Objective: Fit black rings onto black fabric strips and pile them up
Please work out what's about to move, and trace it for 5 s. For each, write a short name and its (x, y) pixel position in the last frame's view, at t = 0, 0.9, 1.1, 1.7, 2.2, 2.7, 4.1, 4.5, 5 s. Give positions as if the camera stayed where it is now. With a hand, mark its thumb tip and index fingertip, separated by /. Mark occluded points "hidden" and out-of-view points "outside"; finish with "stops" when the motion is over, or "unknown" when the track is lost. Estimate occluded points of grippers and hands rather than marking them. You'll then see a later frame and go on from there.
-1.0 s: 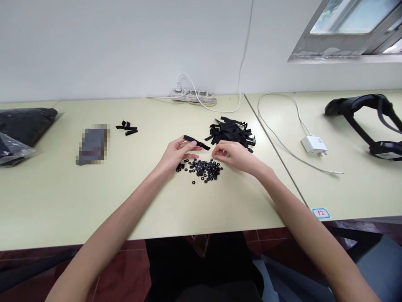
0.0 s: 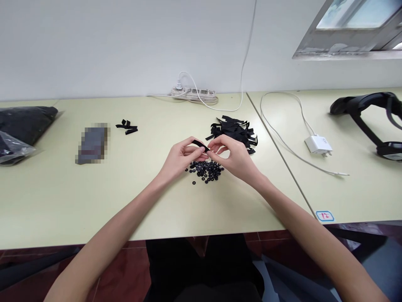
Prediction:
black fabric strip: (202, 146) (203, 142) (203, 142) (207, 151) (208, 155) (198, 148) (206, 152) stops
left hand: (209, 148)/(204, 150) (207, 151)/(205, 152) (207, 151)/(205, 151) (207, 146)/(207, 156) (211, 155)/(209, 157) (200, 145)/(197, 147) (207, 152)/(205, 153) stops
right hand: (209, 152)/(209, 151) (209, 149)/(209, 149) (209, 149)/(209, 149) (216, 156)/(209, 161) (214, 154)/(209, 158) (219, 160)/(217, 163) (208, 153)/(209, 155) (208, 152)/(210, 151) (207, 152)/(211, 153)

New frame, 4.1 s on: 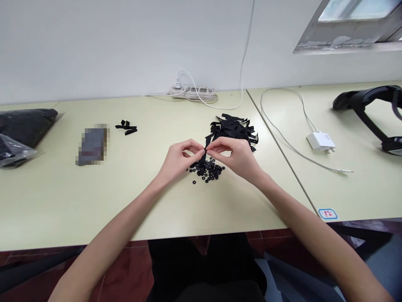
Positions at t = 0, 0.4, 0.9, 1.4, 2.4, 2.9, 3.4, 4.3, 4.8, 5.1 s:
black fabric strip: (205, 151) (206, 151) (209, 151) (209, 150) (207, 148) (205, 153) (208, 154) (166, 123) (150, 119) (116, 115)
left hand: (207, 151)/(205, 152) (208, 152)/(206, 153) (207, 151)/(206, 153) (208, 151)/(207, 153) (207, 150)/(205, 152) (207, 149)/(206, 148) (207, 149)/(205, 148) (161, 124)/(159, 121) (143, 124)/(143, 119) (122, 114)/(120, 110)

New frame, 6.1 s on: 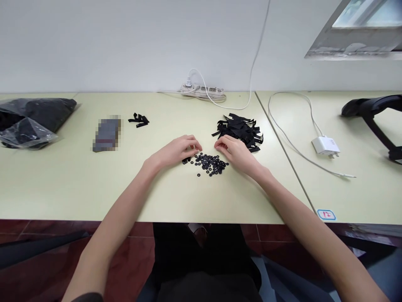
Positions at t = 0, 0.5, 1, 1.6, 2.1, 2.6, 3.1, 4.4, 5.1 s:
black fabric strip: hidden hidden (236, 138) (208, 146) (207, 138) (207, 138) (208, 139) (210, 140) (211, 141)
left hand: (199, 151)/(203, 154) (200, 153)/(202, 155) (199, 151)/(202, 155) (214, 151)/(214, 143) (207, 137)/(205, 139) (210, 139)/(209, 140) (212, 143)/(208, 144) (213, 143)/(211, 148) (213, 145)/(210, 147)
right hand: (217, 146)/(215, 151) (214, 150)/(214, 154) (231, 136)/(231, 138) (214, 139)/(219, 151) (216, 137)/(212, 143) (215, 138)/(214, 148) (212, 143)/(214, 147) (214, 145)/(216, 147) (215, 144)/(217, 148)

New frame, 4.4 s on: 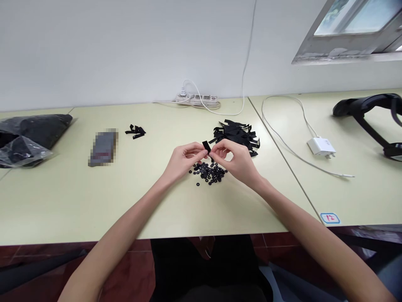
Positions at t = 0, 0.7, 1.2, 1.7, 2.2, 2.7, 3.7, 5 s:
black fabric strip: (207, 148) (208, 149) (207, 147) (208, 146) (209, 148) (208, 148) (202, 145) (201, 143)
left hand: (210, 151)/(209, 156) (211, 153)/(208, 156) (210, 153)/(209, 155) (211, 152)/(208, 154) (210, 152)/(208, 152) (210, 153)/(207, 154) (205, 149)/(200, 150) (205, 147)/(199, 150)
right hand: (212, 153)/(213, 155) (213, 152)/(215, 156) (212, 153)/(212, 154) (213, 151)/(214, 154) (214, 150)/(213, 151) (212, 153)/(212, 153) (213, 162)/(211, 166) (216, 163)/(217, 166)

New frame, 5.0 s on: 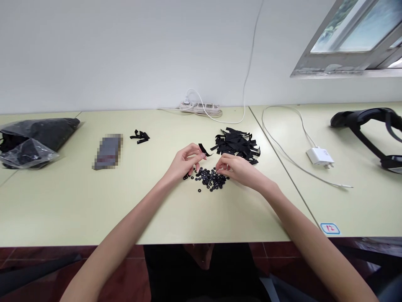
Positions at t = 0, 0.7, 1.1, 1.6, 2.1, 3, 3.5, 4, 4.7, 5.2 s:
black fabric strip: (204, 150) (210, 165) (212, 165) (213, 162) (214, 155) (213, 157) (211, 155) (198, 150) (205, 153) (211, 154)
black fabric strip: hidden hidden hidden hidden hidden hidden hidden (231, 146) (210, 164) (211, 154)
left hand: (208, 154)/(202, 157) (210, 168)/(210, 169) (210, 166)/(210, 167) (213, 163)/(210, 163) (214, 161)/(211, 162) (214, 159)/(209, 165) (209, 155)/(207, 156) (195, 147)/(195, 146) (209, 156)/(206, 157) (210, 156)/(208, 165)
right hand: (218, 170)/(218, 173) (220, 170)/(221, 174) (214, 165)/(216, 165) (210, 164)/(210, 165) (214, 160)/(216, 163) (213, 160)/(215, 163) (216, 155)/(214, 159) (234, 146)/(230, 149) (213, 163)/(209, 160) (210, 163)/(217, 161)

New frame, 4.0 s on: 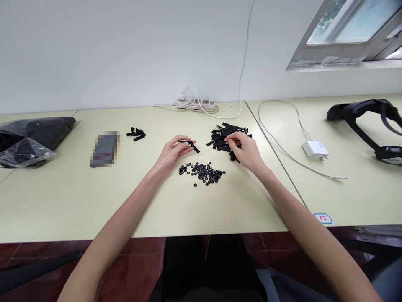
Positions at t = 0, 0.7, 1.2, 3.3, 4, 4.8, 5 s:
black fabric strip: (191, 144) (197, 146) (201, 147) hidden (140, 133) stops
black fabric strip: (226, 141) (204, 158) (205, 149) hidden hidden hidden hidden
black fabric strip: hidden hidden hidden (238, 135) (229, 134) (198, 146) (197, 147)
left hand: (190, 142)/(190, 142) (203, 151)/(201, 153) (204, 150)/(203, 160) (159, 133)/(159, 123) (198, 151)/(206, 151) (202, 148)/(196, 153) (201, 148)/(194, 151)
right hand: (229, 140)/(225, 144) (207, 157)/(203, 155) (203, 157)/(211, 156) (238, 136)/(236, 134) (229, 133)/(230, 134) (213, 160)/(211, 163) (209, 165)/(207, 168)

